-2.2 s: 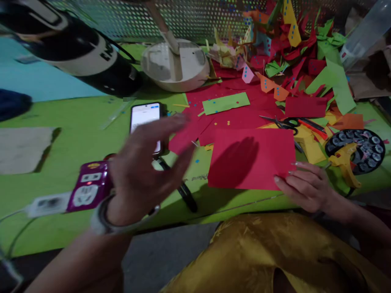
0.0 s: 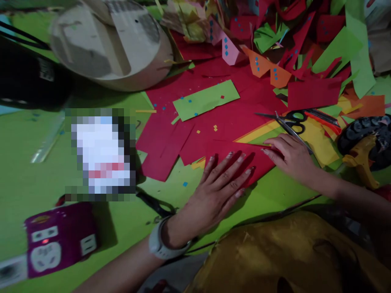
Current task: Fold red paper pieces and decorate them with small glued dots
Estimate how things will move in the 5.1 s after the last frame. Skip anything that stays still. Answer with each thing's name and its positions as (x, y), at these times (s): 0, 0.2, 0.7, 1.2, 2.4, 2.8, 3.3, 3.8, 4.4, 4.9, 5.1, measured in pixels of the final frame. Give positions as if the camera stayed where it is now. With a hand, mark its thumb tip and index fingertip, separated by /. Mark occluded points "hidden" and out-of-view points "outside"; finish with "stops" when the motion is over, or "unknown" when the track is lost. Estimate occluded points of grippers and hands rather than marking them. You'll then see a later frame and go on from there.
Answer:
left hand: (237, 187)/(255, 170) (241, 187)/(257, 171) (243, 189)/(255, 169) (239, 189)/(253, 172) (247, 193)/(254, 168) (246, 192)/(255, 168) (246, 192)/(254, 170) (245, 192)/(254, 168) (247, 195)/(257, 173) (248, 205)/(259, 178) (250, 210)/(259, 179)
right hand: (264, 149)/(263, 145) (269, 150)/(265, 146) (264, 196)/(255, 167) (262, 198)/(251, 165) (265, 195)/(255, 163) (265, 194)/(254, 164) (265, 194)/(255, 164) (266, 194)/(255, 165) (264, 195)/(253, 165) (262, 196)/(251, 164) (265, 191)/(254, 159)

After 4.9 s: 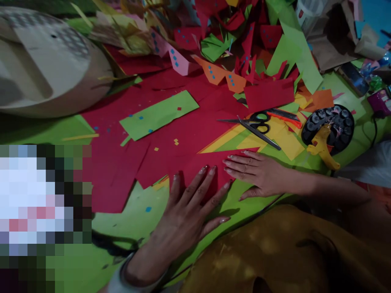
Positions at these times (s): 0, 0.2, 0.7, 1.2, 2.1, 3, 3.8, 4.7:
red paper sheet: (209, 173) (210, 173) (215, 172) (220, 170) (208, 180) (235, 149) (229, 202) (229, 183)
left hand: (227, 214)/(231, 184) (230, 218)/(232, 185) (230, 213)/(233, 183) (233, 215)/(234, 177) (214, 268)/(211, 217) (122, 193)/(136, 172) (188, 220)/(214, 190) (232, 184)/(231, 145)
right hand: (240, 201)/(224, 171) (243, 195)/(227, 166) (238, 206)/(225, 172) (253, 187)/(243, 150) (248, 174)/(241, 148) (259, 156)/(265, 151) (260, 161)/(240, 166) (255, 170)/(242, 169)

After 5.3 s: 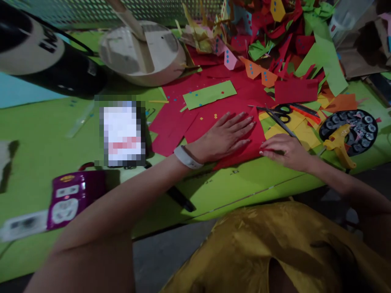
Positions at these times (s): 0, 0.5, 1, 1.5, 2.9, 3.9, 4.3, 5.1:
left hand: (247, 143)/(256, 125) (222, 129)/(233, 115) (252, 192)/(250, 153) (250, 193)/(250, 153) (224, 186)/(229, 153) (224, 191)/(232, 160) (226, 190)/(235, 159) (237, 191)/(243, 156)
right hand: (262, 154)/(261, 156) (258, 139)/(269, 145) (257, 138)/(263, 139) (263, 135)/(263, 133) (258, 175)/(247, 148) (253, 181)/(244, 153) (253, 180)/(244, 155) (269, 164)/(269, 149)

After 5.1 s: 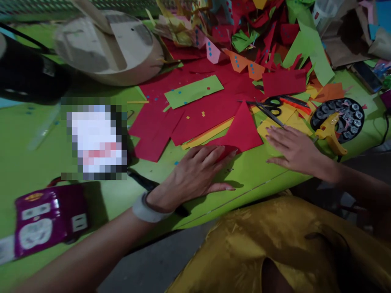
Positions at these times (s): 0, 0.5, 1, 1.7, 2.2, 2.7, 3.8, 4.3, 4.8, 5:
orange utility knife: (296, 104) (296, 104) (296, 104) (296, 104) (296, 104) (296, 104) (311, 112) (274, 129) (278, 145) (275, 147)
left hand: (233, 188)/(237, 152) (233, 191)/(234, 154) (233, 188)/(236, 153) (251, 149)/(235, 165) (228, 157)/(209, 175) unknown
right hand: (264, 158)/(262, 143) (241, 155)/(250, 154) (255, 145)/(264, 143) (248, 148)/(257, 145) (245, 150)/(259, 146) (255, 129)/(267, 132) (323, 116)/(318, 109) (281, 132)/(280, 125) (282, 150)/(279, 139) (280, 151)/(275, 142)

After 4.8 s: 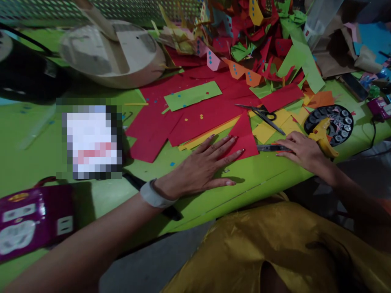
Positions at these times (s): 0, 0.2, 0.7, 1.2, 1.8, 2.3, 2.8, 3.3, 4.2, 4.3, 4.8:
orange utility knife: (274, 148) (271, 150) (270, 152) (274, 147) (270, 148) (266, 151) (263, 153) (259, 155) (244, 173) (251, 151) (273, 93)
left hand: (233, 184)/(244, 151) (232, 183)/(244, 151) (232, 183)/(243, 151) (242, 179)/(249, 146) (221, 159)/(237, 144) (221, 160)/(236, 144) (222, 159)/(236, 145) (223, 159)/(236, 145) (223, 159)/(237, 145) (223, 159)/(236, 143) (221, 159)/(229, 133)
right hand: (277, 153)/(275, 142) (275, 154)/(271, 145) (275, 157)/(269, 146) (276, 151)/(270, 144) (272, 152)/(265, 144) (270, 155)/(262, 147) (265, 158)/(264, 151) (260, 161)/(257, 154) (253, 170)/(249, 165) (260, 155)/(255, 147) (275, 102)/(277, 93)

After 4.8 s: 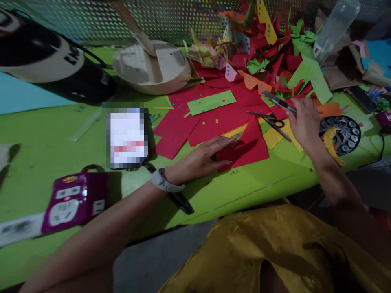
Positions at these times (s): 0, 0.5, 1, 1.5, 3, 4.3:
red paper sheet: (249, 146) (245, 152) (249, 147) (240, 134) (238, 147) (238, 145)
orange utility knife: (282, 103) (298, 118) stops
red paper offcut strip: hidden (237, 145) (273, 103) (273, 100) stops
left hand: (231, 161)/(241, 137) (224, 152)/(224, 123) (237, 158)/(232, 145) (222, 145)/(226, 144) (219, 158)/(215, 161) (255, 195)/(251, 154)
right hand: (283, 111)/(285, 104) (254, 138)/(258, 137) (256, 136)/(249, 118) (254, 127)/(251, 130) (253, 153)/(253, 155) (253, 157)/(255, 155)

